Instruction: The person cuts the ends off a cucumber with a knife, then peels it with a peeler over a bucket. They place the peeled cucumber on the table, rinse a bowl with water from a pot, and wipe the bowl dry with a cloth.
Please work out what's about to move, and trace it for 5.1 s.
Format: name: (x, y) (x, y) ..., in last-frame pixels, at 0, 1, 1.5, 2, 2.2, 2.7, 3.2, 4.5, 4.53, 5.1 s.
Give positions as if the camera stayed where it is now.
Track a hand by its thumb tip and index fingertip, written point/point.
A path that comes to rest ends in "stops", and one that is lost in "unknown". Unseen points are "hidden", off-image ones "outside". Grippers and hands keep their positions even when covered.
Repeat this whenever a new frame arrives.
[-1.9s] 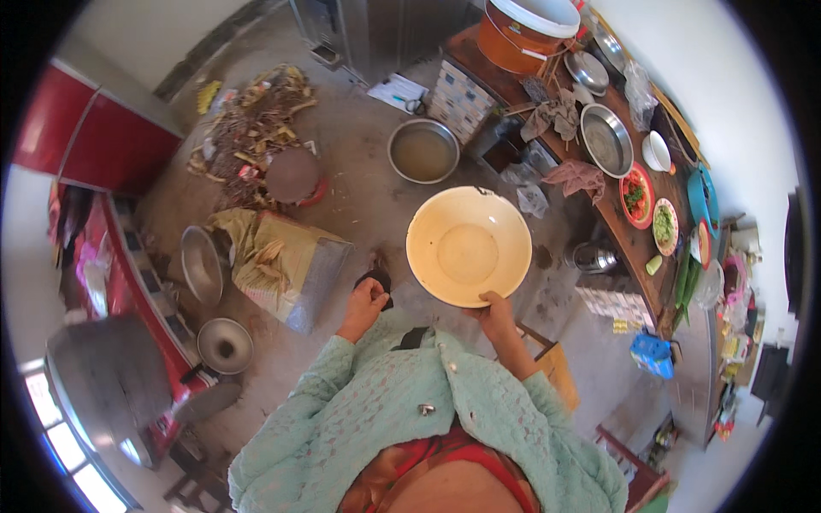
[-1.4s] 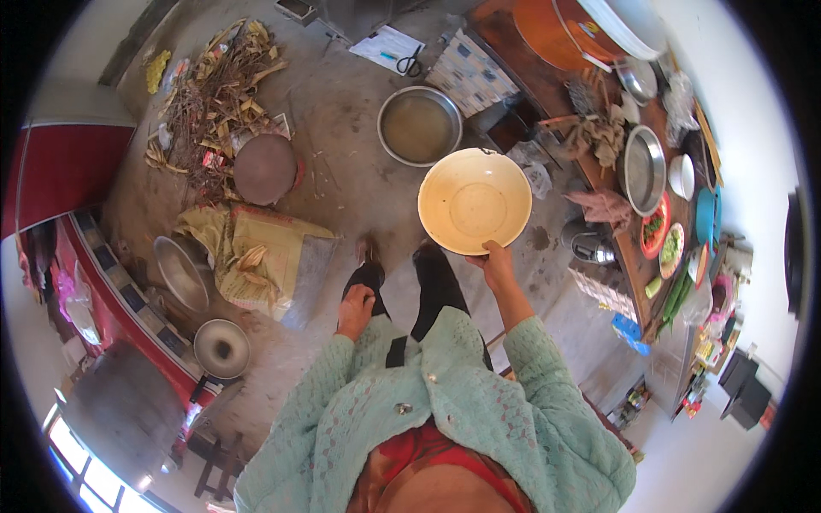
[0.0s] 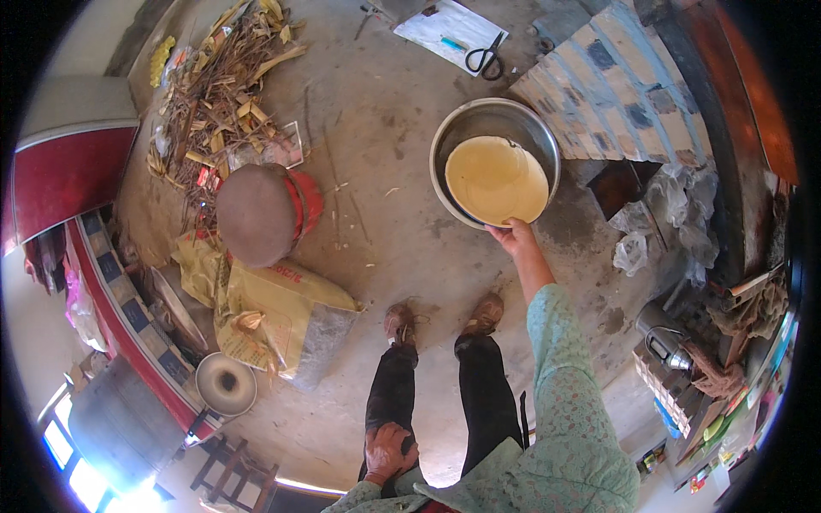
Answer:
yellow enamel bowl: (496, 181) (522, 161) (509, 169) (506, 162) (525, 157) (525, 155) (542, 205) (535, 417) (538, 422) (547, 421)
pink cloth: (716, 373) (716, 373) (716, 373) (716, 373) (716, 373) (716, 373) (716, 373) (716, 373) (716, 373) (709, 357)
left hand: (416, 447)/(408, 436) (412, 446)/(405, 435) (412, 447)/(405, 436) (410, 447)/(403, 435) (411, 446)/(403, 435) (410, 443)/(404, 433) (399, 431)/(394, 422) (478, 483)/(485, 451) (480, 489)/(487, 456) (503, 482)/(511, 454)
right hand: (501, 216)/(501, 209) (547, 204)/(569, 179) (516, 207)/(528, 194) (501, 211)/(506, 198) (519, 207)/(528, 194) (551, 201)/(578, 173) (554, 264)/(591, 242) (686, 398)/(715, 384) (689, 393)/(717, 379) (699, 374)/(714, 362)

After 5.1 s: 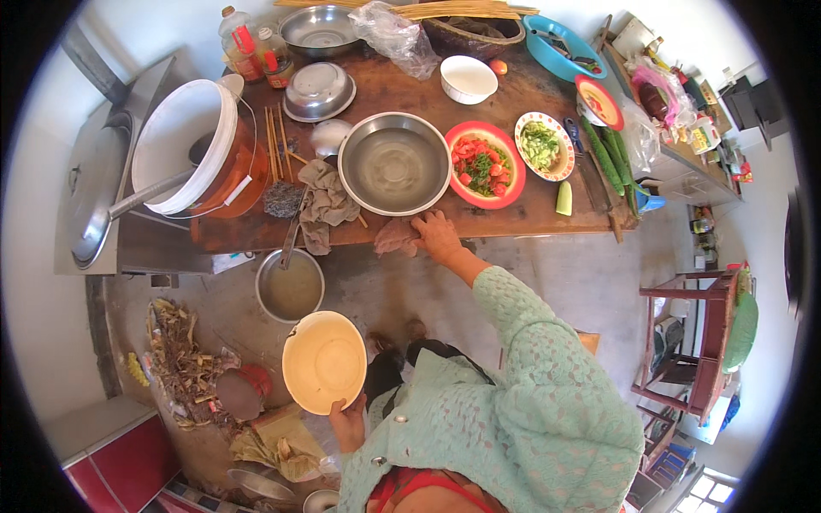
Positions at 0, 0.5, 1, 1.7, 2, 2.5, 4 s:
yellow enamel bowl: (323, 362) (346, 349) (389, 358) (416, 366) (420, 368) (441, 372) (408, 352)
wooden chair: (586, 344) (586, 344) (586, 344) (586, 344) (586, 344) (507, 332) (483, 313)
left hand: (343, 401)/(342, 387) (364, 378)/(366, 367) (417, 383)/(414, 374) (446, 382)/(440, 378) (450, 381)/(445, 378) (476, 389)/(466, 389) (443, 371)/(435, 372)
right hand: (416, 244)/(417, 225) (416, 241)/(416, 227) (414, 247)/(416, 238) (425, 241)/(423, 225) (461, 293)/(451, 290) (533, 355)/(532, 353) (508, 343)/(504, 342)

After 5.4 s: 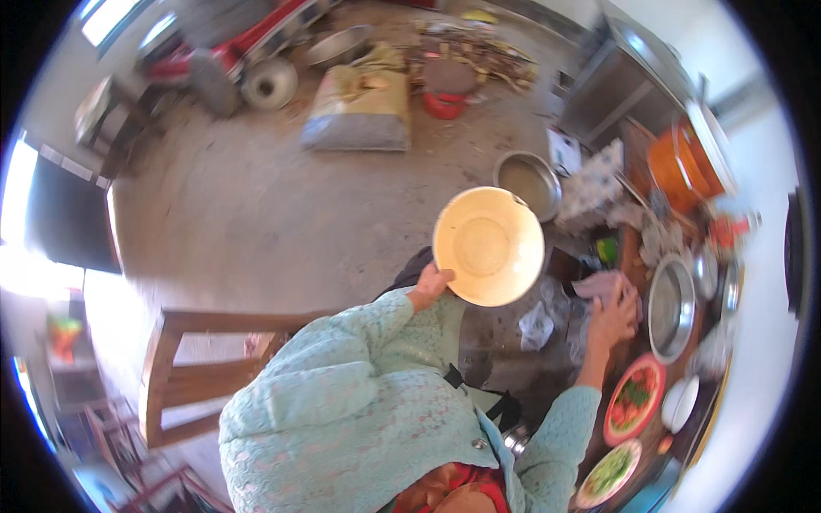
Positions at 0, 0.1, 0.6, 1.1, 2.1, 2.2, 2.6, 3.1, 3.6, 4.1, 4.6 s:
yellow enamel bowl: (488, 246) (486, 246) (486, 243) (485, 240) (462, 213) (467, 216) (497, 238) (549, 295) (558, 308) (554, 320) (555, 297)
pink cloth: (602, 287) (600, 285) (592, 305) (587, 316) (587, 316) (582, 321) (565, 328) (552, 271) (607, 318) (566, 328) (495, 326)
left hand: (454, 273)/(458, 265) (452, 275)/(456, 265) (453, 272)/(456, 260) (451, 257)/(447, 254) (447, 244)/(440, 244) (442, 247)/(436, 241) (448, 264)/(456, 252) (483, 309)/(498, 292) (492, 309)/(514, 288) (493, 311)/(516, 288) (489, 296)/(505, 276)
right hand: (602, 303)/(621, 281) (605, 300)/(623, 279) (605, 317)/(614, 298) (604, 327)/(611, 308) (605, 321)/(622, 305) (602, 324)/(617, 308) (591, 341)/(593, 332) (524, 276)/(534, 257) (572, 336)/(575, 330) (572, 336)/(581, 329) (498, 327)/(489, 325)

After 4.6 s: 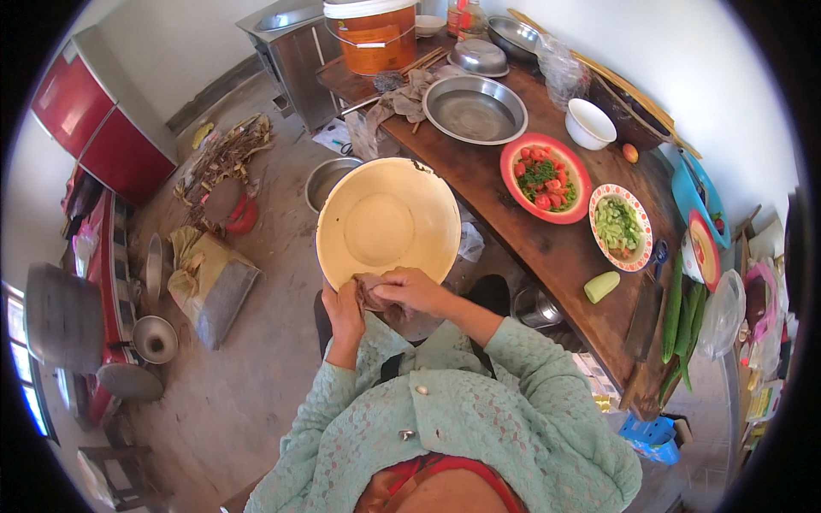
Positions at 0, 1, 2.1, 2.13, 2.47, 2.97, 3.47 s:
yellow enamel bowl: (389, 228) (413, 276) (366, 229) (366, 228) (373, 205) (393, 200) (375, 216)
pink cloth: (377, 294) (356, 266) (397, 232) (396, 234) (394, 237) (408, 229) (439, 180)
left hand: (352, 285)/(346, 263) (351, 276)/(343, 254) (305, 250)/(294, 229) (305, 249)/(293, 228) (313, 246)/(295, 227) (352, 265)/(348, 250) (316, 261)/(309, 244)
right hand: (378, 292)/(378, 297) (360, 222)/(353, 187) (421, 220)/(417, 210) (419, 222)/(416, 212) (413, 231)/(408, 222) (424, 227)/(424, 216) (444, 172)/(468, 125)

